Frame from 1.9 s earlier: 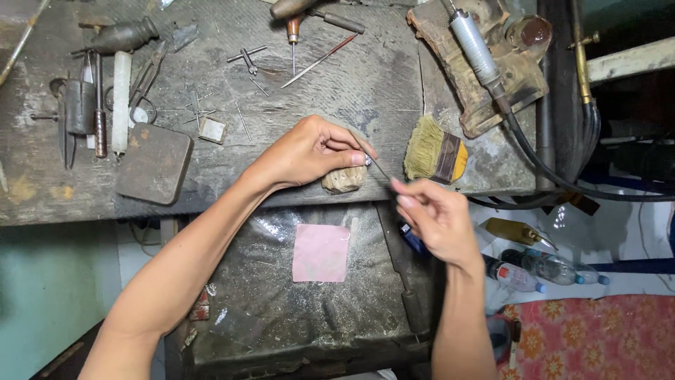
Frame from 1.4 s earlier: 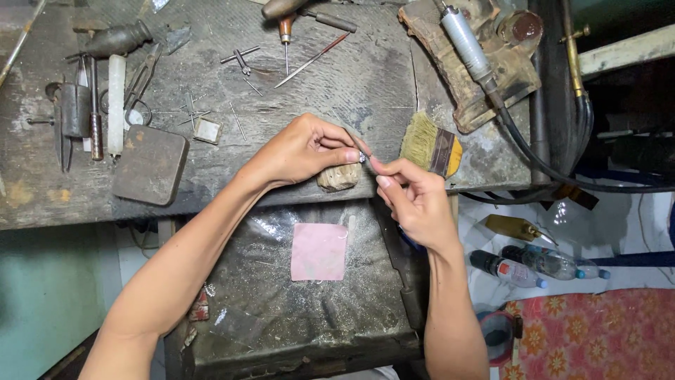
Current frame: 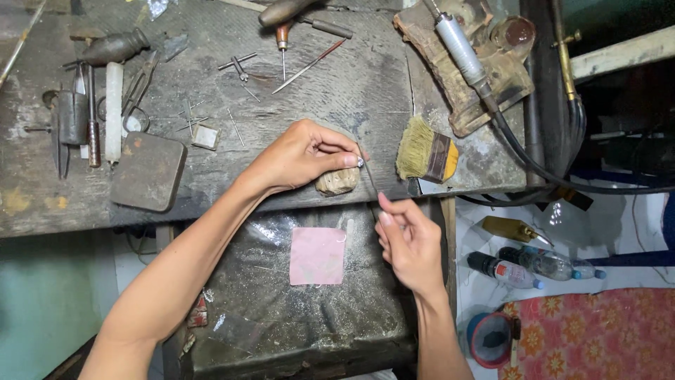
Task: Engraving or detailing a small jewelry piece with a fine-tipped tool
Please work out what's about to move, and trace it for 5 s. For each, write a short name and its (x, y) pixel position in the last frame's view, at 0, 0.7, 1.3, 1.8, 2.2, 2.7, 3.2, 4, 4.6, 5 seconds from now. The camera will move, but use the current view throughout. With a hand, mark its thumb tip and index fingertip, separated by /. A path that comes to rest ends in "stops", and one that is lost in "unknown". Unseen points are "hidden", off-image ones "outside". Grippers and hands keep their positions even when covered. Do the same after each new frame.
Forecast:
thin metal needle file: (372, 185) (376, 185) (364, 161) (368, 175) (369, 185) (369, 182) (363, 156) (363, 168) (364, 162) (363, 169)
right hand: (386, 217)/(375, 209) (392, 211)/(380, 207) (372, 184)/(362, 180) (381, 211)/(370, 202) (379, 220)/(367, 211) (375, 220)/(365, 213) (369, 191)/(359, 182) (361, 205)/(353, 196) (358, 195)/(357, 187) (351, 207)/(352, 196)

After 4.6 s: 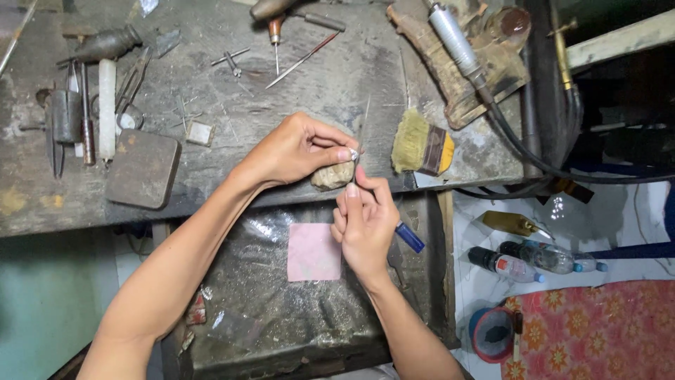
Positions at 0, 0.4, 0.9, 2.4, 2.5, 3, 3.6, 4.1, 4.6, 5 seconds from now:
thin metal needle file: (359, 155) (357, 162) (354, 169) (353, 174) (359, 158) (354, 196) (357, 146) (360, 160) (366, 178) (364, 167)
right hand: (353, 188)/(352, 181) (346, 200)/(347, 190) (339, 199)/(345, 190) (344, 209)/(343, 197) (355, 191)/(354, 185) (354, 225)/(345, 221) (363, 173)/(360, 172) (367, 192)/(360, 191) (378, 210)/(369, 206) (380, 198)/(372, 195)

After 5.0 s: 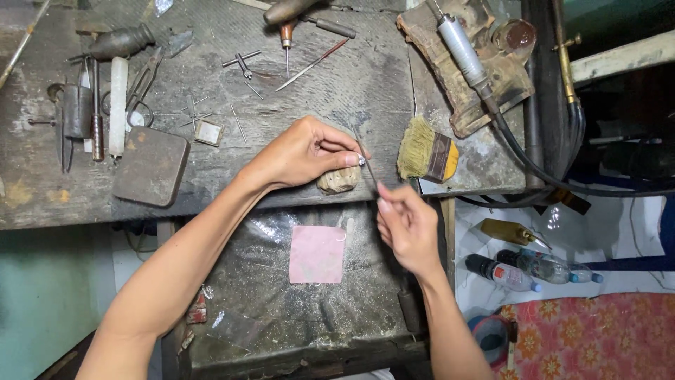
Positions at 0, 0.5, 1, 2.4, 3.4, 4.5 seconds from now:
thin metal needle file: (370, 172) (376, 173) (383, 164) (361, 145) (354, 190) (360, 183)
right hand: (385, 203)/(377, 200) (398, 201)/(390, 200) (399, 194)/(394, 166) (376, 182)/(365, 172) (344, 222)/(342, 203) (354, 219)/(350, 207)

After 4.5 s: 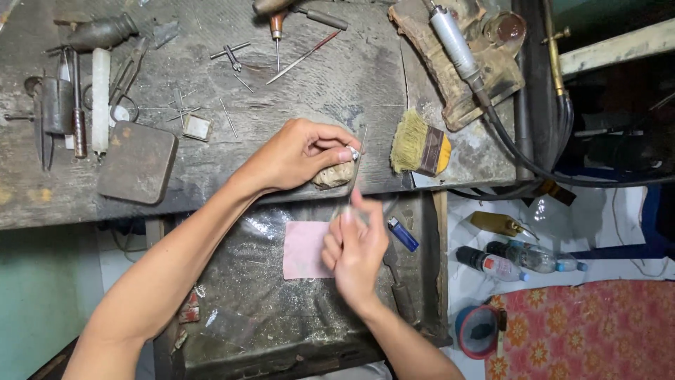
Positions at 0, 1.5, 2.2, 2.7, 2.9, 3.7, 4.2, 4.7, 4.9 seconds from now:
small silver jewelry piece: (353, 153) (354, 154) (353, 153) (353, 155) (353, 157) (333, 147) (329, 148) stops
thin metal needle file: (354, 177) (364, 182) (357, 147) (402, 164) (388, 170) (353, 188) stops
left hand: (352, 156)/(363, 150) (351, 157)/(361, 152) (356, 155)/(364, 150) (354, 169)/(364, 152) (354, 167)/(361, 152) (341, 158)/(338, 134) (341, 162)/(335, 141) stops
right hand: (350, 214)/(345, 202) (370, 217)/(362, 206) (381, 174)/(370, 160) (393, 190)/(387, 178) (384, 197)/(378, 187) (353, 216)/(334, 216) (346, 216)/(331, 218) (335, 222)/(330, 219) (339, 220)/(329, 213)

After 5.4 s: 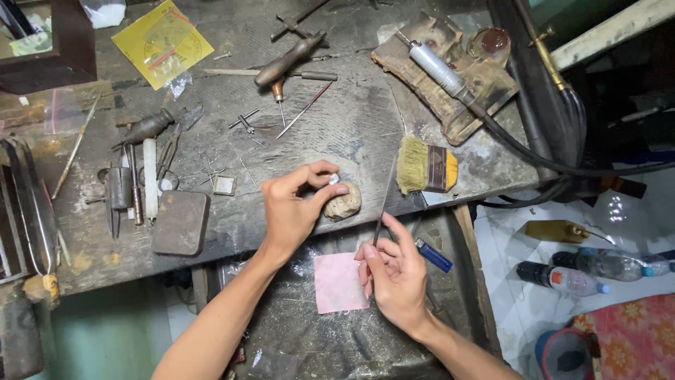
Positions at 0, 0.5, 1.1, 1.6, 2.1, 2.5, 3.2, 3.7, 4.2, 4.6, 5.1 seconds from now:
thin metal needle file: (383, 206) (357, 210) (341, 207) (343, 204) (342, 205) (342, 213) (344, 191) (344, 203) (346, 211) (345, 198) (340, 206)
left hand: (343, 185)/(326, 192) (333, 188)/(334, 183) (332, 186)/(336, 181) (332, 184)/(332, 185) (331, 186)/(331, 187) (331, 184)/(332, 186) (334, 184)/(337, 185) (333, 183)/(334, 183) stops
right hand: (366, 250)/(381, 215) (349, 254)/(357, 223) (334, 250)/(340, 225) (337, 247)/(341, 223) (338, 241)/(334, 233) (338, 258)/(334, 250) (343, 223)/(332, 220) (345, 241)/(333, 244) (348, 252)/(342, 241) (346, 229)/(341, 226) (331, 240)/(330, 242)

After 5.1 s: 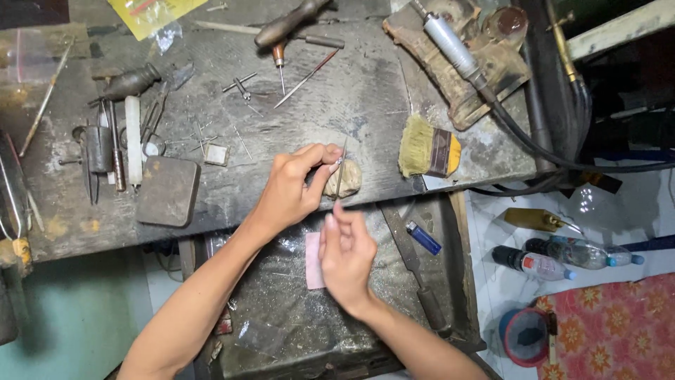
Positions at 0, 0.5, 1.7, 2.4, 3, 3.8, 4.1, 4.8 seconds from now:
small silver jewelry piece: (339, 161) (339, 162) (338, 163) (348, 157) (365, 180) stops
thin metal needle file: (339, 187) (339, 185) (334, 185) (400, 197) (388, 202) (383, 198) (378, 197) (371, 179)
left hand: (328, 164)/(333, 164) (331, 166)/(339, 154) (334, 164)/(337, 165) (342, 162)/(355, 148) (366, 190)/(368, 181) (367, 187)/(373, 179) (366, 189)/(372, 183) (367, 190)/(371, 187)
right hand: (328, 221)/(326, 223) (329, 221)/(328, 212) (318, 228)/(315, 212) (388, 223)/(394, 197) (397, 235)/(395, 214) (394, 225)/(390, 207) (389, 228)/(385, 210) (383, 214)/(378, 191)

